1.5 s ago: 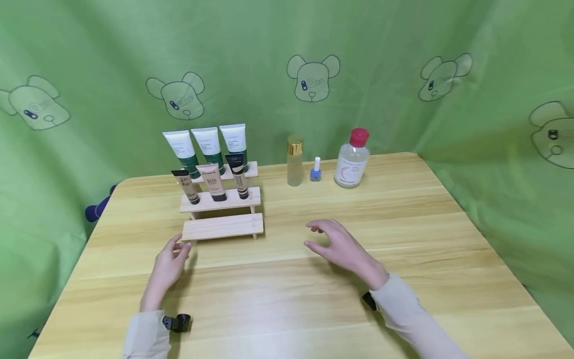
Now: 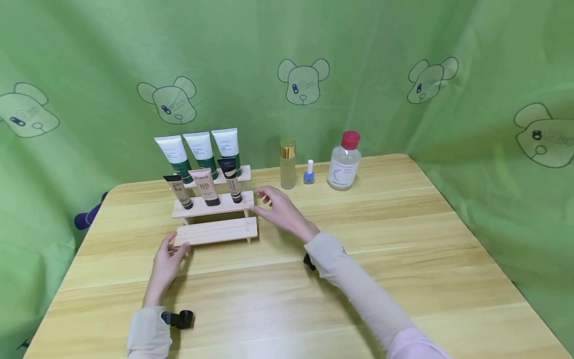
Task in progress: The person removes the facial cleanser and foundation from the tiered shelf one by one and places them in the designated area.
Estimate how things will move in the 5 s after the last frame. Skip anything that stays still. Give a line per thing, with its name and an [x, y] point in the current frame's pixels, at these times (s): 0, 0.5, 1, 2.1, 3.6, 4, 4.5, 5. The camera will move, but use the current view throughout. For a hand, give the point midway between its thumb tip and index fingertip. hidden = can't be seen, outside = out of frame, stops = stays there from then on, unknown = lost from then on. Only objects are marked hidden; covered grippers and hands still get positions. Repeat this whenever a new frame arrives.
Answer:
black and beige foundation tube: [232, 181] [232, 181] [232, 180] [246, 186] [321, 207] [352, 209] [370, 213] [378, 216]
right hand: [267, 199] [254, 189] [249, 187] [260, 193] [332, 216] [361, 219] [380, 221] [389, 223]

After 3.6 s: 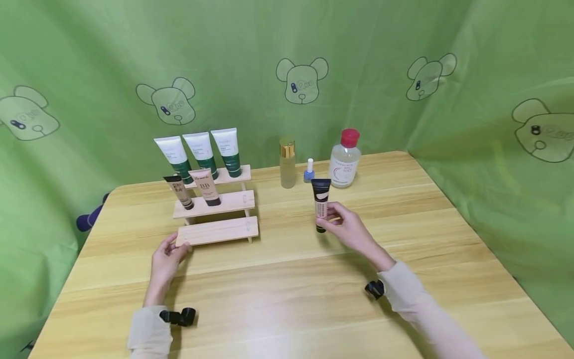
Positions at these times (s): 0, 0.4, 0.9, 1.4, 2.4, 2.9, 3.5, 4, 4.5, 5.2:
black and beige foundation tube: [321, 205] [352, 207] [370, 210] [378, 213] [376, 218] stops
right hand: [332, 214] [361, 216] [380, 219] [389, 220] [389, 222] [388, 223] [391, 222] [395, 221] [394, 218] [384, 219]

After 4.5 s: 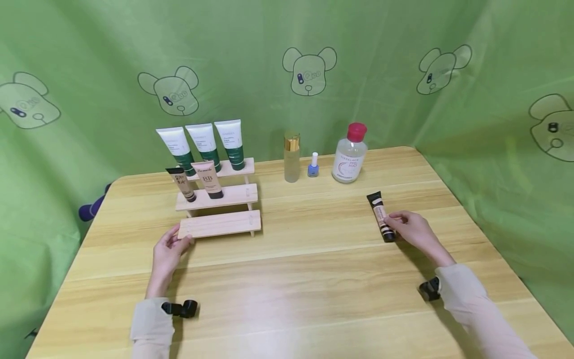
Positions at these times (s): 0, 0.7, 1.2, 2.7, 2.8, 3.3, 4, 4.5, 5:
right hand: [400, 216] [389, 216] [366, 218] [289, 204] [284, 203] [265, 198] [242, 190] [234, 183] [228, 184]

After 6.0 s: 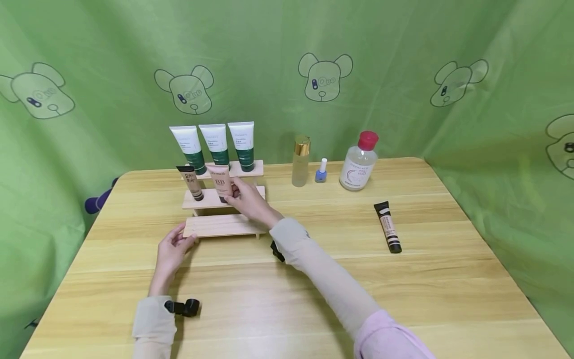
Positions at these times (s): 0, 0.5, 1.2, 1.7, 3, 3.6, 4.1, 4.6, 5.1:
pink BB cream tube: [222, 184] [233, 184] [253, 183] [269, 188] [323, 197] [338, 211] [347, 220] [351, 223] [347, 225]
right hand: [240, 188] [250, 190] [270, 192] [285, 196] [338, 208] [353, 220] [362, 227] stops

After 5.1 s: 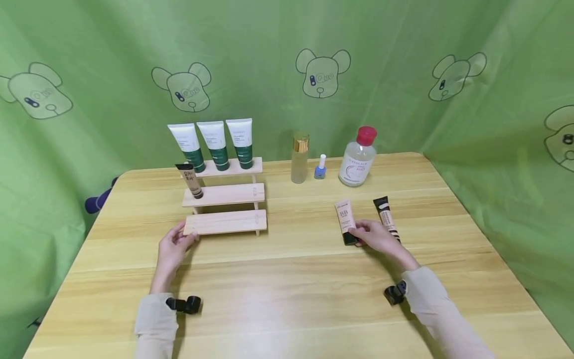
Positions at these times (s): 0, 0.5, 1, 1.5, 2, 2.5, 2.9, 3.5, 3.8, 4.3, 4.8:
right hand: [363, 228] [364, 227] [367, 226] [367, 223] [367, 221] [358, 218] [339, 215] [313, 211] [298, 207] [272, 204] [248, 200]

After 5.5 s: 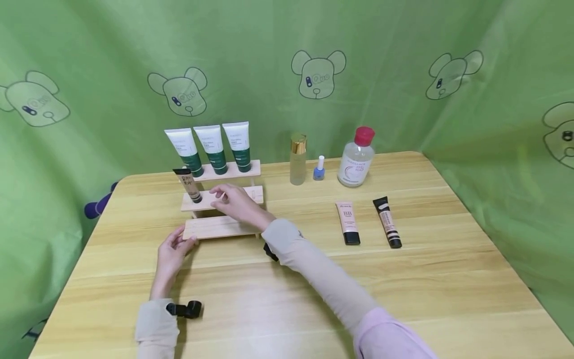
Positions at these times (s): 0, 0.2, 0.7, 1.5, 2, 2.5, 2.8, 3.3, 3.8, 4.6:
small tan foundation tube: [189, 185] [189, 185] [189, 185] [189, 186] [188, 185] [191, 185] [199, 186] [209, 189] [229, 195] [259, 199]
right hand: [226, 198] [223, 195] [215, 192] [210, 187] [206, 187] [210, 187] [215, 188] [224, 190] [244, 196] [273, 203]

